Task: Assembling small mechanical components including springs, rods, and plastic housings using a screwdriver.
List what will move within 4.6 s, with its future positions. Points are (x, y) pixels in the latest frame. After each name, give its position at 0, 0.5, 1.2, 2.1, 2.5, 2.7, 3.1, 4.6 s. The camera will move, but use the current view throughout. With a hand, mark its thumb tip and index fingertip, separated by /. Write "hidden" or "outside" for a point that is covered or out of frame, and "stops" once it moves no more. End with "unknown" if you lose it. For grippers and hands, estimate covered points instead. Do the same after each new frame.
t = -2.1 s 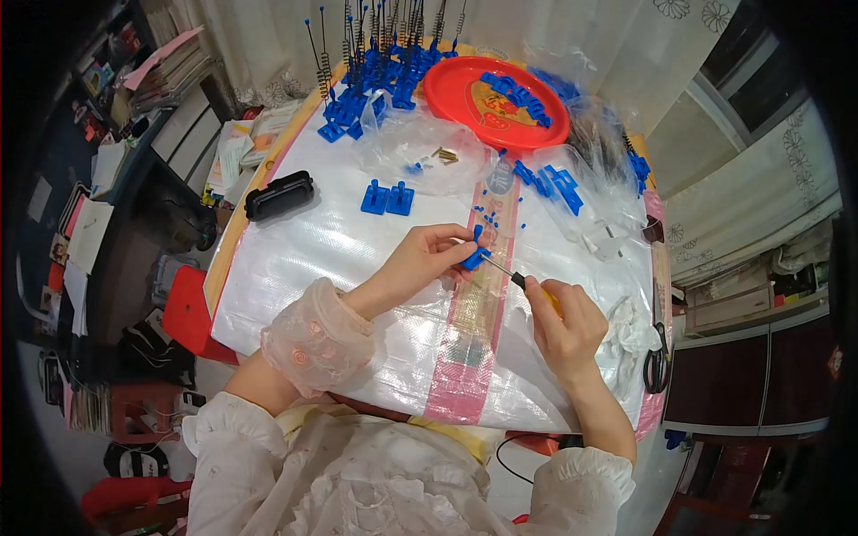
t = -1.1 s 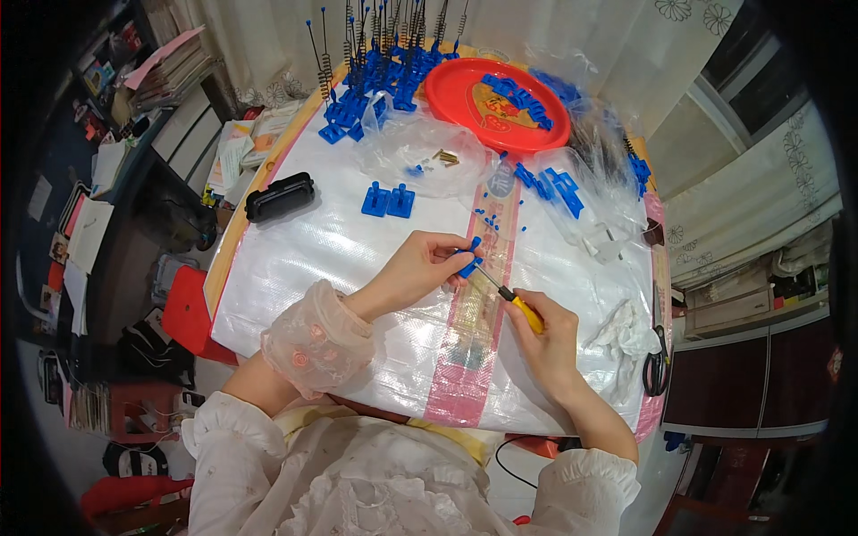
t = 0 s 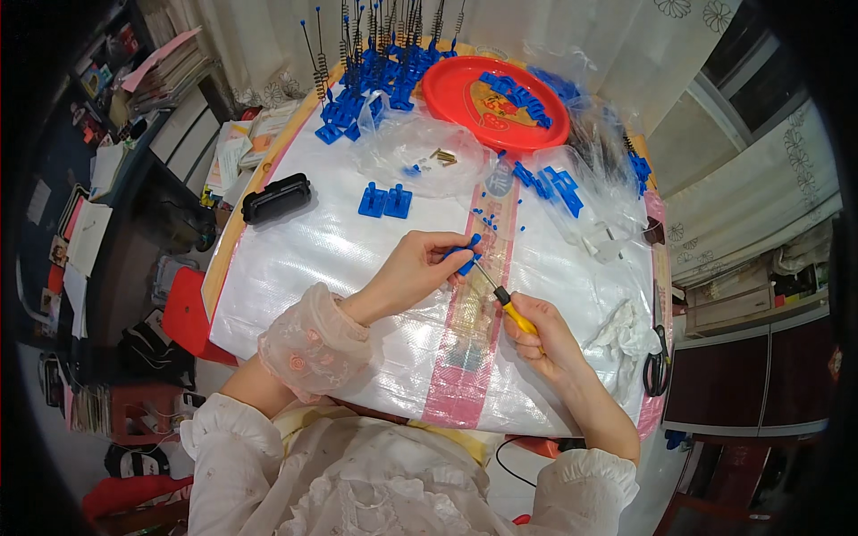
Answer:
yellow-handled screwdriver: (507, 303) (545, 281) (542, 279) (540, 279) (540, 279) (538, 278) (538, 279) (552, 279)
blue plastic housing: (466, 259) (466, 224) (461, 242) (473, 246) (474, 246) (478, 250) (469, 236) (478, 255)
left hand: (470, 258)/(478, 250) (459, 234)/(470, 211) (475, 257)/(479, 244) (474, 264)/(473, 213) (474, 262)/(469, 210) (473, 263)/(471, 211) (472, 257)/(465, 207) (479, 273)/(490, 230)
right hand: (517, 295)/(498, 309) (556, 272)/(530, 278) (553, 270)/(530, 273) unknown

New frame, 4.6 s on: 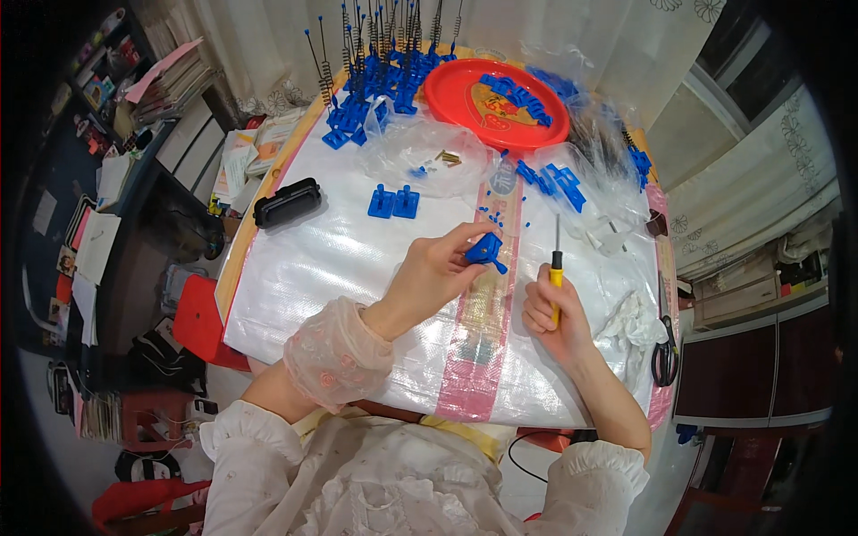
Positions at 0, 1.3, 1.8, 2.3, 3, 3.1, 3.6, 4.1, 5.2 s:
yellow-handled screwdriver: (556, 272) (557, 270) (540, 277) stops
blue plastic housing: (484, 251) (473, 229) (476, 232) (470, 230) (487, 258) (482, 255) (376, 218) (443, 215) (428, 208)
left hand: (486, 268)/(495, 226) (456, 210)/(484, 227) (455, 205)/(502, 220) (448, 205)/(489, 214) (489, 258)/(505, 248) (486, 252)/(501, 242) (370, 228)/(386, 226) (448, 210)/(455, 206) (425, 200)/(426, 192)
right hand: (545, 278)/(545, 286) (539, 272)/(536, 259) (524, 282)/(522, 269) (522, 286)/(520, 273) (524, 285)/(522, 274) (524, 284)/(523, 274) (522, 288)/(521, 279) stops

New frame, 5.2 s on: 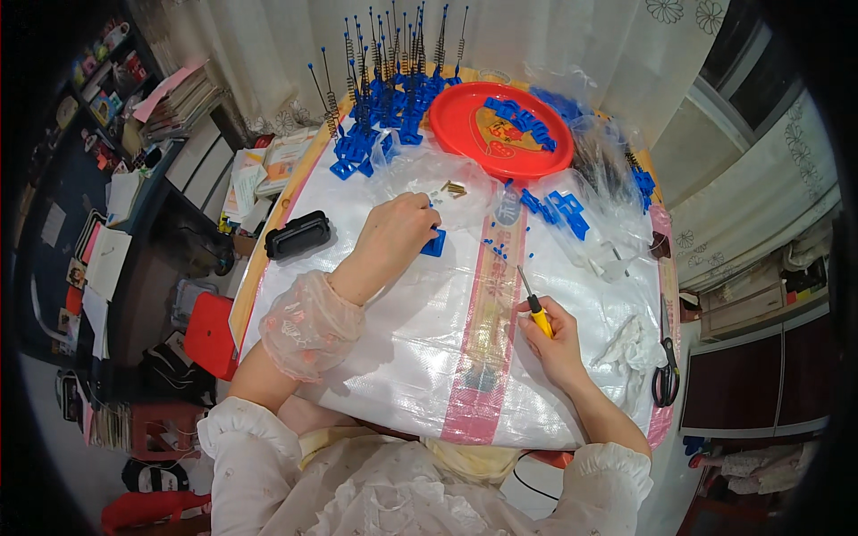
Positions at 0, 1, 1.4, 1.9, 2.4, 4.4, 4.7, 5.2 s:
yellow-handled screwdriver: (536, 311) (569, 292) (564, 304) stops
left hand: (432, 234)/(433, 225) (401, 327)/(410, 315) (448, 301)/(454, 293) (375, 118)/(376, 110) (388, 136)/(391, 129) (425, 204)/(432, 185) (424, 188)/(430, 178) (430, 285)/(437, 276)
right hand: (522, 320)/(519, 311) (568, 300)/(577, 293) (562, 305)/(572, 297) (371, 423)/(343, 400) (288, 425)/(281, 417) (470, 401)/(464, 394) stops

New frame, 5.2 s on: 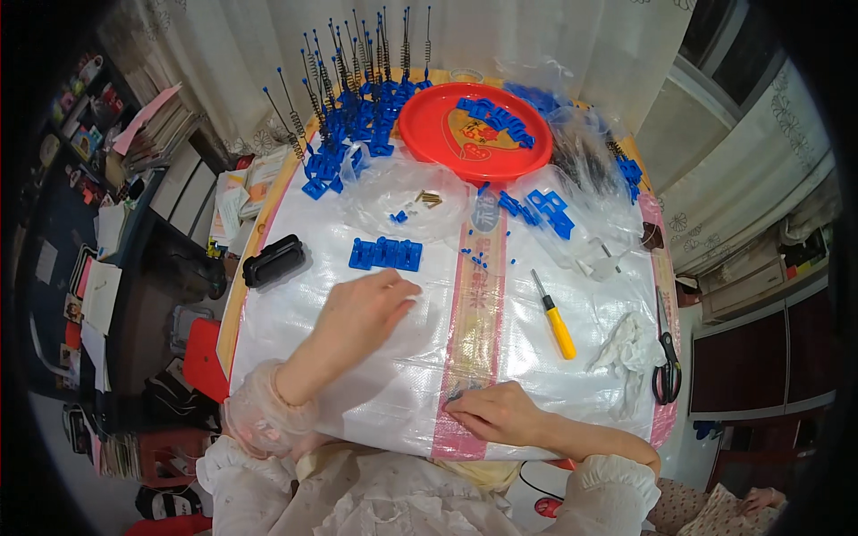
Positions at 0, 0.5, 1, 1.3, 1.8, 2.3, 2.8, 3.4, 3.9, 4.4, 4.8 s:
yellow-handled screwdriver: (552, 314) (552, 314) (552, 314) (552, 314) (552, 314) (553, 313) (532, 322) (532, 323) (537, 322) (553, 323) (589, 324)
left hand: (407, 303)/(413, 293) (408, 284)/(428, 277) (353, 235)/(360, 224) (361, 244)/(363, 225) (361, 252)/(364, 232) (374, 257)/(374, 233) (366, 255)/(369, 235) (367, 261)/(372, 235) (360, 247)/(364, 228) stops
right hand: (458, 416)/(453, 410) (463, 416)/(458, 409) (463, 416)/(458, 409) (462, 415)/(458, 409) (470, 404)/(464, 398) (559, 328)/(568, 308) (532, 345)/(543, 316) (525, 342)/(542, 312) (535, 339)/(545, 309) (551, 335)/(563, 305) (583, 338)/(598, 316)

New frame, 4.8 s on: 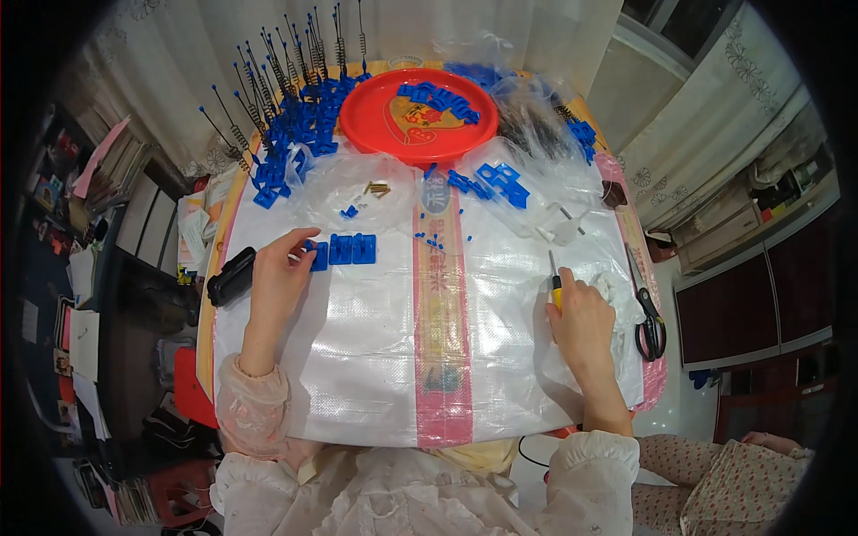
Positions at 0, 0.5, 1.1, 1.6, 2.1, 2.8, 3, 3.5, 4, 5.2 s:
black coiled spring rod: hidden hidden hidden hidden hidden (559, 211) (442, 287) (416, 312) (363, 279) (384, 271)
left hand: (313, 255)/(315, 231) (310, 247)/(311, 225) (327, 249)/(321, 223) (316, 240)/(313, 219) (318, 243)/(317, 226) (378, 281)/(386, 263) (399, 281)/(398, 258) (391, 271)/(398, 252) (421, 287)/(437, 282) (405, 278)/(409, 274)
right hand: (553, 305)/(565, 281) (660, 254)/(670, 246) (558, 151)/(565, 149) (552, 158)/(557, 155) (567, 136)/(572, 143) (585, 256)/(586, 266) (490, 325)/(489, 333) (444, 360)/(450, 368) (472, 307)/(473, 283) (532, 266)/(536, 252)

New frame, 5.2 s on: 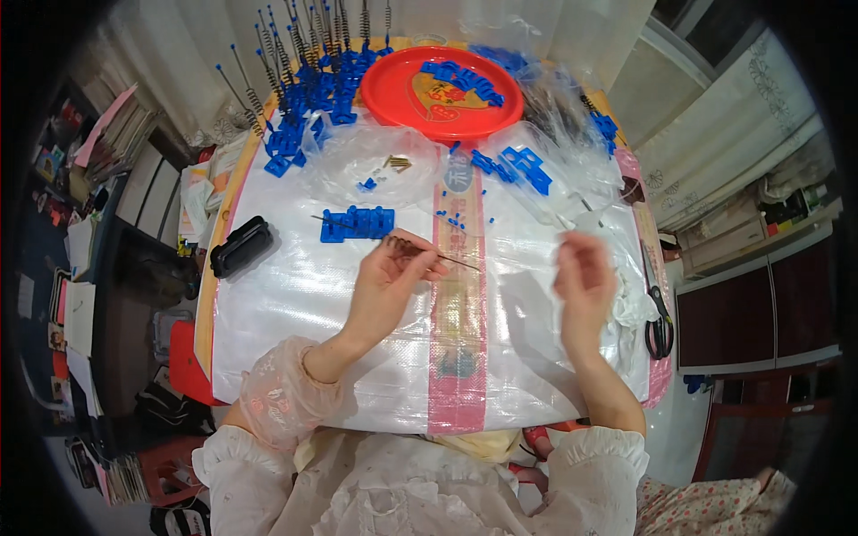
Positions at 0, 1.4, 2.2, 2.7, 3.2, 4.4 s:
black coiled spring rod: (406, 247) (370, 222) (384, 231) (384, 230) hidden (386, 236)
white glue bottle: (585, 222) (609, 227) (589, 250) (593, 255) stops
left hand: (429, 256)/(433, 252) (401, 227)/(403, 224) (415, 240)/(418, 238) (414, 239)/(417, 238) unknown
right hand: (560, 253)/(564, 240) (603, 227)/(609, 222) (597, 243)/(589, 248) (601, 249)/(593, 254) stops

